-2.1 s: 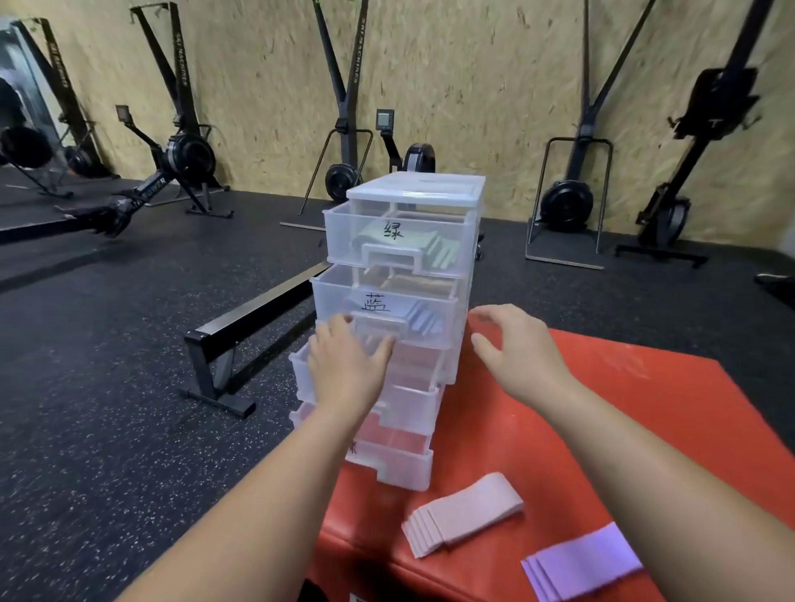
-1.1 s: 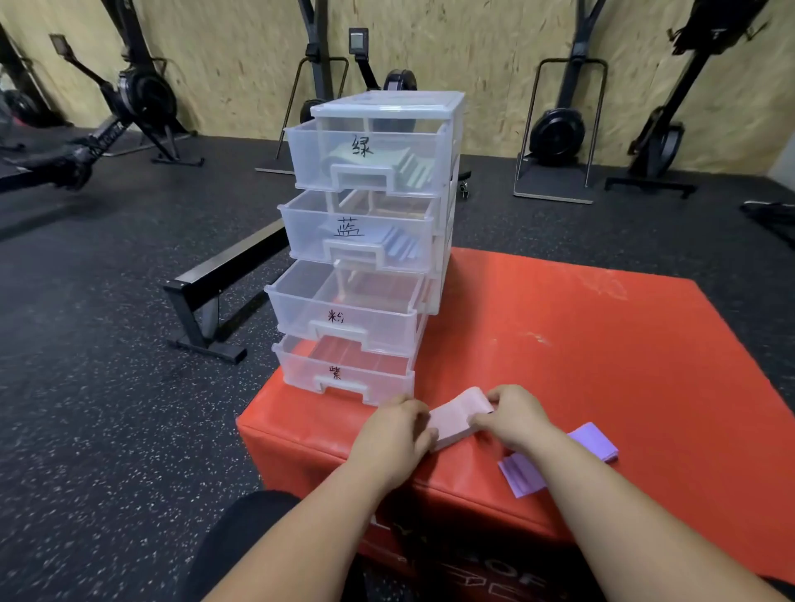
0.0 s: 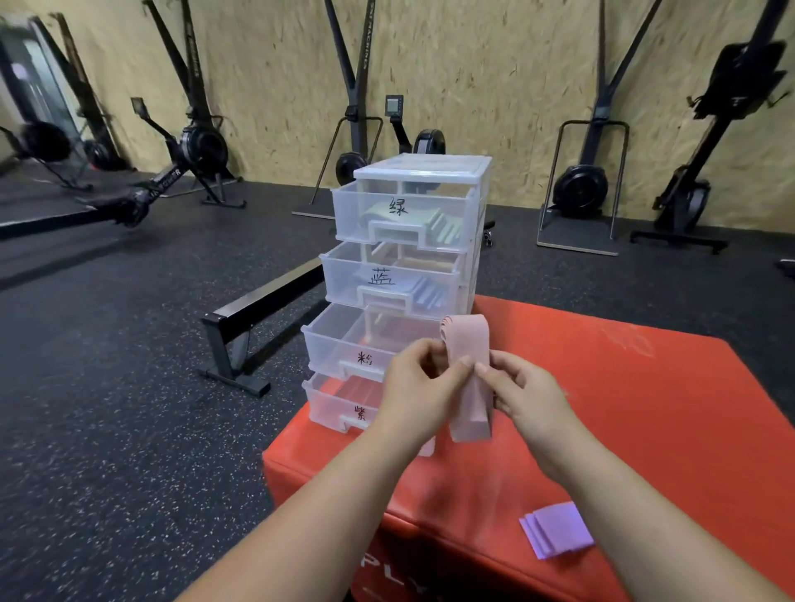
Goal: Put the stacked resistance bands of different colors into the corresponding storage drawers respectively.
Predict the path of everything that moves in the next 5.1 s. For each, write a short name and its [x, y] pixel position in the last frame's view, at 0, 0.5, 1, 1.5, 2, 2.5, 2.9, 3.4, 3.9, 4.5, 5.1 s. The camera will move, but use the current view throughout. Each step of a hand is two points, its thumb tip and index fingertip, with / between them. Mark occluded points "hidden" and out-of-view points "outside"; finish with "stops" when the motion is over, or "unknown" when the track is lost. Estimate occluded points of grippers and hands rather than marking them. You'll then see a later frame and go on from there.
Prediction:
stack of pink resistance bands: [470, 376] [402, 324] [393, 328] [374, 349] [398, 342] stops
stack of purple resistance bands: [562, 529] [562, 529] [562, 529] [562, 529] [562, 529] [562, 529] [586, 522] [583, 510] [486, 455] [391, 398] [358, 388]
clear drawer labeled 粉 (pink): [370, 351] [364, 352] [365, 351] [370, 352] [384, 339] stops
left hand: [468, 360]/[455, 367] [376, 385]/[348, 375] [389, 371]/[344, 358] [390, 372]/[344, 356] [401, 357]/[356, 343] [515, 442]/[501, 419] [560, 527]/[549, 489] [582, 514]/[568, 469] [483, 434]/[481, 436] [349, 427]/[326, 416] [370, 425]/[337, 417]
right hand: [479, 366]/[466, 357] [400, 314]/[392, 312] [382, 319]/[380, 314] [382, 345]/[379, 333] [449, 326]/[436, 308] [544, 438]/[538, 416] [620, 508]/[637, 478] [605, 506]/[598, 492] [497, 441]/[488, 434] [386, 377]/[386, 382] [358, 376]/[354, 377]

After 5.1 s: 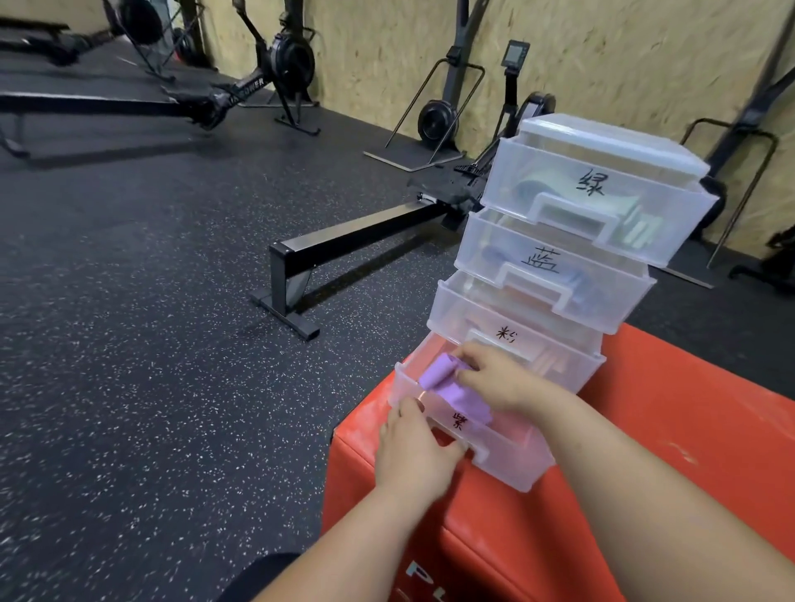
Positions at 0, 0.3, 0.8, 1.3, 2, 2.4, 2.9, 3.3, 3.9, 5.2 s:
stack of purple resistance bands: [455, 389] [476, 410] [457, 408] [468, 419] stops
clear drawer labeled 绿 (green): [593, 199] [593, 199] [593, 199] [593, 199] [593, 199] [589, 197] [596, 177] [591, 181] stops
clear drawer labeled 蓝 (blue): [547, 269] [547, 269] [547, 269] [547, 269] [547, 269] [547, 269] [547, 269] [546, 255] [556, 249] [558, 241]
clear drawer labeled 粉 (pink): [512, 336] [512, 336] [512, 336] [512, 336] [512, 336] [512, 336] [512, 336] [512, 336] [512, 336] [535, 291]
left hand: [467, 441]/[425, 415] [468, 443]/[425, 417] [462, 443]/[421, 413] [464, 469]/[428, 409] [498, 233]/[478, 169] [539, 175]/[548, 89] [535, 164]/[544, 119] [524, 168]/[544, 121] [522, 171]/[544, 121] [527, 177]/[541, 120]
right hand: [462, 376]/[455, 376] [489, 402]/[467, 383] [463, 399]/[458, 386] [514, 423]/[508, 390] [596, 329]/[596, 272] [593, 281]/[611, 236] [604, 219]/[602, 212] [582, 260]/[589, 226] [585, 296]/[575, 267] [549, 361]/[559, 320]

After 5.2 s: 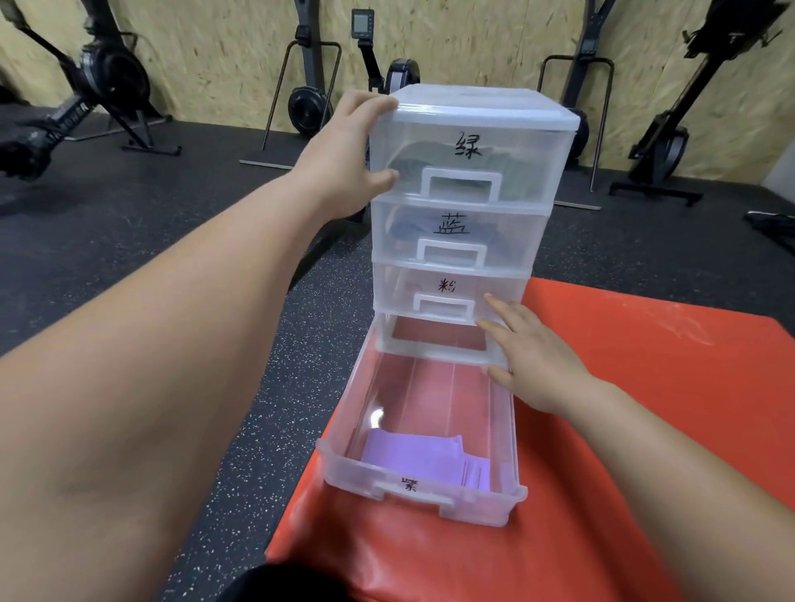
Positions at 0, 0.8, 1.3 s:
stack of purple resistance bands: [424, 460] [427, 432] [443, 338]
clear drawer labeled 紫 (purple): [421, 447] [422, 423] [440, 336]
right hand: [486, 366]/[482, 316] [466, 529]/[445, 485] [468, 391]/[460, 353]

